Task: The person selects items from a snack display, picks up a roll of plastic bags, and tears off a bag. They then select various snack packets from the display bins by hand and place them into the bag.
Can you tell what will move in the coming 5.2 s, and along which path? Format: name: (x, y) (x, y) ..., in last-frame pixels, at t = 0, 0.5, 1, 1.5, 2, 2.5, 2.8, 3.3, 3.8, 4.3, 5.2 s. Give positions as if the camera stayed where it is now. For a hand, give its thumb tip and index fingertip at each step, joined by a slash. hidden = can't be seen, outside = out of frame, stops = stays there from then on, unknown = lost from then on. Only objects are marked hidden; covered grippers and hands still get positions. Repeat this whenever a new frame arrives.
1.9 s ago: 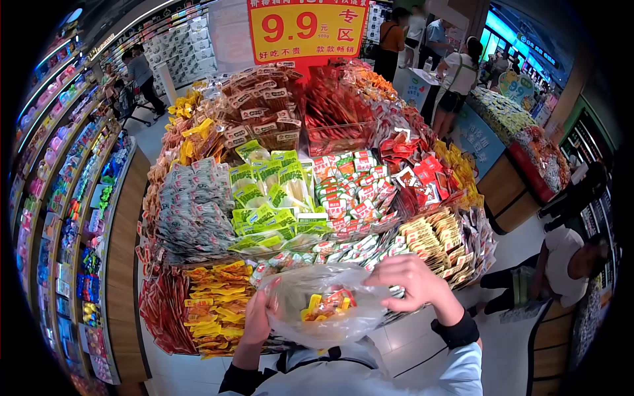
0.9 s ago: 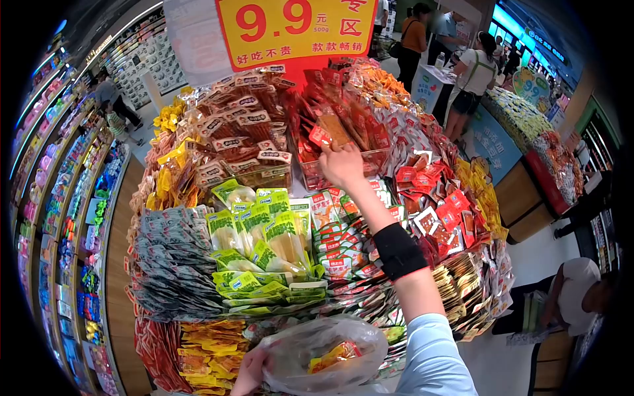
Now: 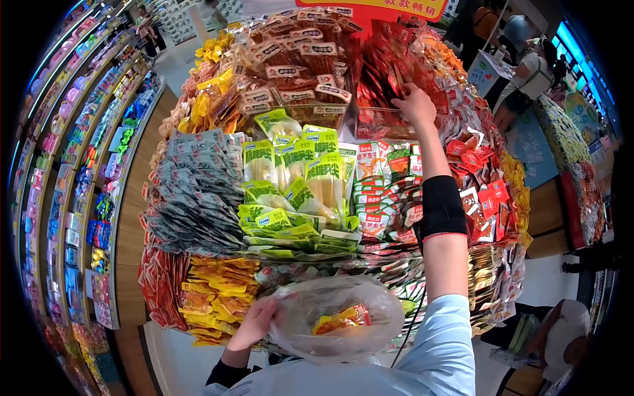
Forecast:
clear plastic bag: (337, 319) (335, 319) (337, 334) (335, 336) (343, 351) (344, 376) (341, 379) (332, 381) (358, 377) (438, 355) (434, 334)
long red-ended snack packet: (418, 82) (440, 85) (465, 247) (328, 336) hidden hidden hidden hidden hidden hidden hidden
green, white and orange snack packet: hidden hidden hidden hidden (444, 250) (420, 234) (429, 354) (347, 378) hidden hidden hidden
square red snack packet: hidden hidden hidden hidden hidden hidden hidden hidden hidden (521, 236) (525, 213)
left hand: (273, 296)/(291, 300) (270, 297)/(289, 295) (275, 314)/(280, 333) (279, 317)/(299, 310) (285, 358)/(295, 360) (307, 394)/(314, 393) (312, 389)/(320, 388) (280, 366)/(306, 366) (290, 388)/(322, 371) (386, 389)/(410, 358) (390, 347)/(389, 322)
right hand: (396, 98)/(406, 84) (447, 104)/(449, 104) (462, 249)/(458, 233) (337, 338)/(335, 330) (409, 290)/(411, 279) (415, 238)/(423, 225) (438, 342)/(451, 329) (332, 380)/(326, 374) (475, 315)/(473, 310) (525, 247)/(525, 237) (519, 210)/(529, 192)

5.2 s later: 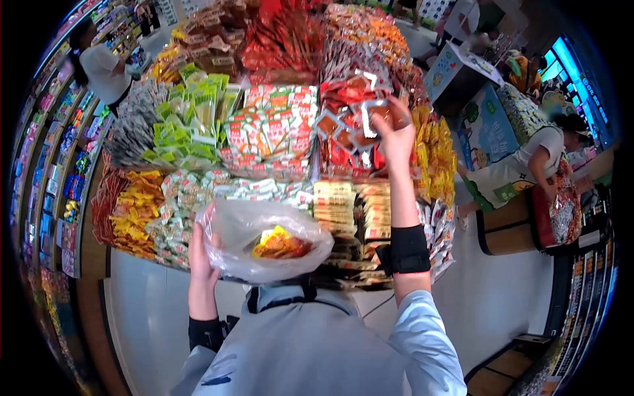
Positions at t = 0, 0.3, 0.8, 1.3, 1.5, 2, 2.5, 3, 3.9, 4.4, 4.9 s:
clear plastic bag: (263, 241) (262, 237) (261, 241) (270, 254) (272, 262) (297, 306) (475, 342) (444, 340) (466, 347) (489, 223) (482, 210)
square red snack packet: (380, 117) (309, 201) (297, 250) (301, 261) hidden hidden hidden hidden hidden hidden hidden
cream packet of dark snack: hidden hidden (368, 249) (409, 252) (333, 274) (295, 301) (458, 348) hidden hidden hidden hidden
white packet of orange strips: hidden hidden hidden hidden hidden hidden hidden (448, 242) (462, 183) (455, 117) (434, 142)
left hand: (194, 217)/(208, 203) (201, 214)/(217, 199) (193, 217)/(203, 200) (203, 229)/(219, 214) (212, 243)/(231, 225) (210, 309)/(243, 266) (439, 379)/(475, 357) outside (503, 387)/outside (517, 261)/(502, 257) (492, 237)/(471, 231)
right hand: (373, 116)/(386, 97) (302, 205)/(314, 177) (363, 247)/(362, 236) (421, 259)/(425, 262) (361, 283)/(363, 280) (323, 327)/(322, 306) (478, 345)/(482, 338) (452, 241)/(450, 236) (465, 174)/(459, 166) (449, 105)/(443, 106) (428, 127)/(421, 124)

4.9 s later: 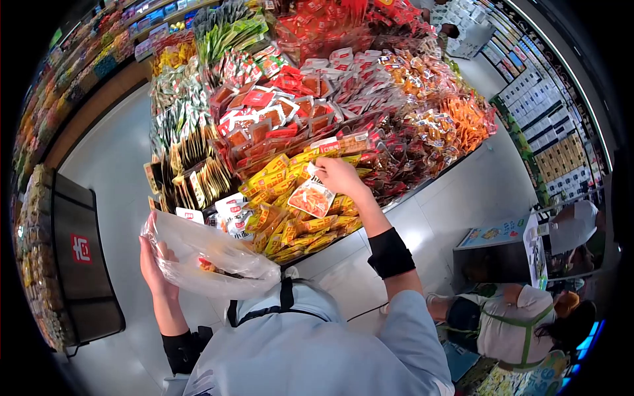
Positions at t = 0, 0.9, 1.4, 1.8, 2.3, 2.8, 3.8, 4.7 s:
clear plastic bag: (208, 257) (191, 240) (324, 200) (385, 138) (354, 157) (346, 149) (359, 131) (339, 148)
white packet of orange strips: (314, 193) (192, 264) hidden hidden hidden hidden hidden hidden
yellow snack packet: hidden (195, 246) (259, 225) (346, 151) hidden hidden hidden hidden
silver and red spicy stick packet: hidden hidden hidden hidden (374, 72) (387, 64) (413, 98) (354, 155)
left hand: (140, 232)/(153, 212) (152, 210)/(164, 195) (288, 207)/(249, 148) (285, 114)/(270, 94) (284, 134)/(290, 129) (277, 114)/(280, 110) (313, 91)/(302, 87) (270, 119)/(264, 108)
right hand: (319, 169)/(320, 163) (198, 262)/(196, 254) (265, 229)/(261, 208) (436, 151)/(439, 144) (381, 76)/(379, 70) (401, 55)/(398, 50) (411, 71)/(405, 75) (378, 71)/(374, 60)

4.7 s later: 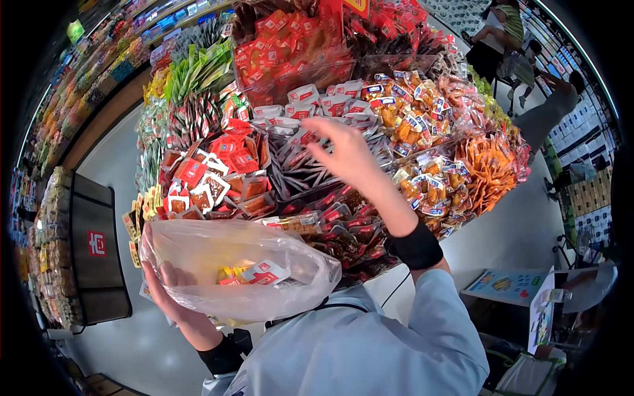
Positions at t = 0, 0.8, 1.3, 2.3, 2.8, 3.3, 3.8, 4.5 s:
clear plastic bag: (238, 269) (248, 268) (240, 282) (255, 277) (358, 248) (471, 184) (492, 178) (482, 203)
left hand: (145, 261)/(151, 234) (149, 253)/(162, 231) (149, 277)/(153, 239) (154, 299)/(158, 252) (374, 321)/(315, 251) (503, 159)/(495, 128) (488, 152)/(477, 138) (541, 216)/(526, 198)
right hand: (310, 147)/(306, 128) (377, 110)/(378, 102) (271, 281)/(256, 268) (386, 371)/(382, 370) (407, 374)/(401, 375) (485, 291)/(484, 289) (510, 188)/(503, 172) (521, 147)/(518, 143)

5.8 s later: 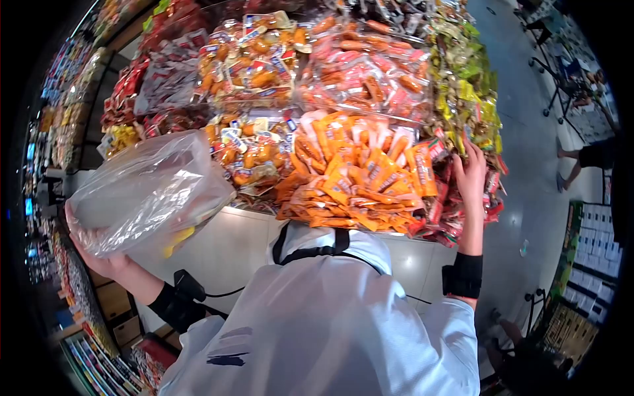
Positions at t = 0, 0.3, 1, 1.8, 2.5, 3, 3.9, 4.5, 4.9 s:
clear plastic bag: (151, 195) (143, 213) (132, 214) (134, 197) (114, 198) (239, 300) (463, 348) (547, 298) (590, 109)
orange sausage packet: hidden hidden (342, 198) (343, 214) (407, 216) hidden hidden hidden hidden
white-edged sausage packet: hidden hidden hidden hidden hidden hidden (511, 135) (580, 172) (555, 152)
left hand: (72, 236)/(68, 199) (75, 245)/(68, 223) (80, 231)/(80, 204) (79, 198)/(81, 173) (48, 279)/(30, 248) (145, 392)/(109, 358) outside (538, 373)/(546, 363) unknown
right hand: (459, 151)/(467, 138) (380, 159)/(379, 142) (333, 196)/(344, 188) (352, 230)/(351, 221) (419, 227)/(419, 214) (422, 178)/(408, 173) (514, 132)/(499, 121) (582, 189)/(579, 174) (555, 148)/(549, 143)

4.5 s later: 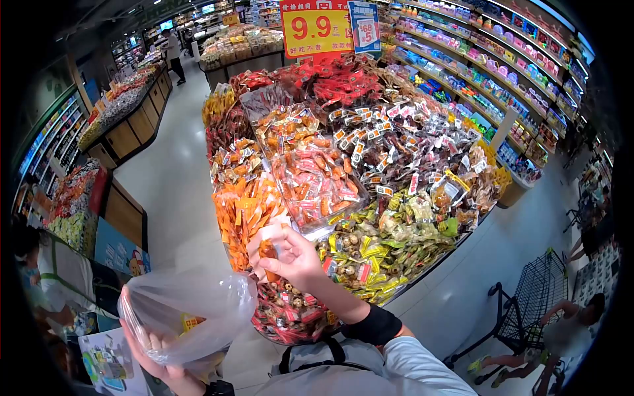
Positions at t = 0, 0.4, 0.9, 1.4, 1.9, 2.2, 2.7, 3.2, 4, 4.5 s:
clear plastic bag: (188, 319) (373, 254) (407, 222) (408, 228) (402, 233) (393, 243) (432, 207) (472, 184) (463, 180) (429, 187)
white-edged sausage packet: (270, 253) (336, 297) (387, 264) (421, 237) (415, 245) (404, 253) hidden hidden hidden hidden
clear packet of dark meat: hidden hidden hidden (395, 137) (476, 178) (490, 174) (487, 173) hidden hidden hidden
clear packet of golden meat: hidden hidden hidden hidden hidden hidden hidden (480, 163) (418, 217) (436, 190)
left hand: (120, 321)/(126, 296) (296, 275)/(336, 257) (360, 227)/(386, 243) (365, 221)/(388, 229) (365, 215)/(374, 208) (376, 216)/(347, 227) (439, 182)/(411, 191) (469, 173)/(469, 170) (448, 172)/(451, 158) (400, 184)/(399, 163)
right hand: (258, 262)/(258, 238) (343, 297)/(338, 285) (448, 213)/(439, 207) (386, 142)/(390, 126) (471, 179)/(470, 173) (488, 177)/(490, 176) (482, 176)/(483, 175) (490, 185)/(489, 174) (435, 229)/(417, 229) (423, 138)/(412, 136)

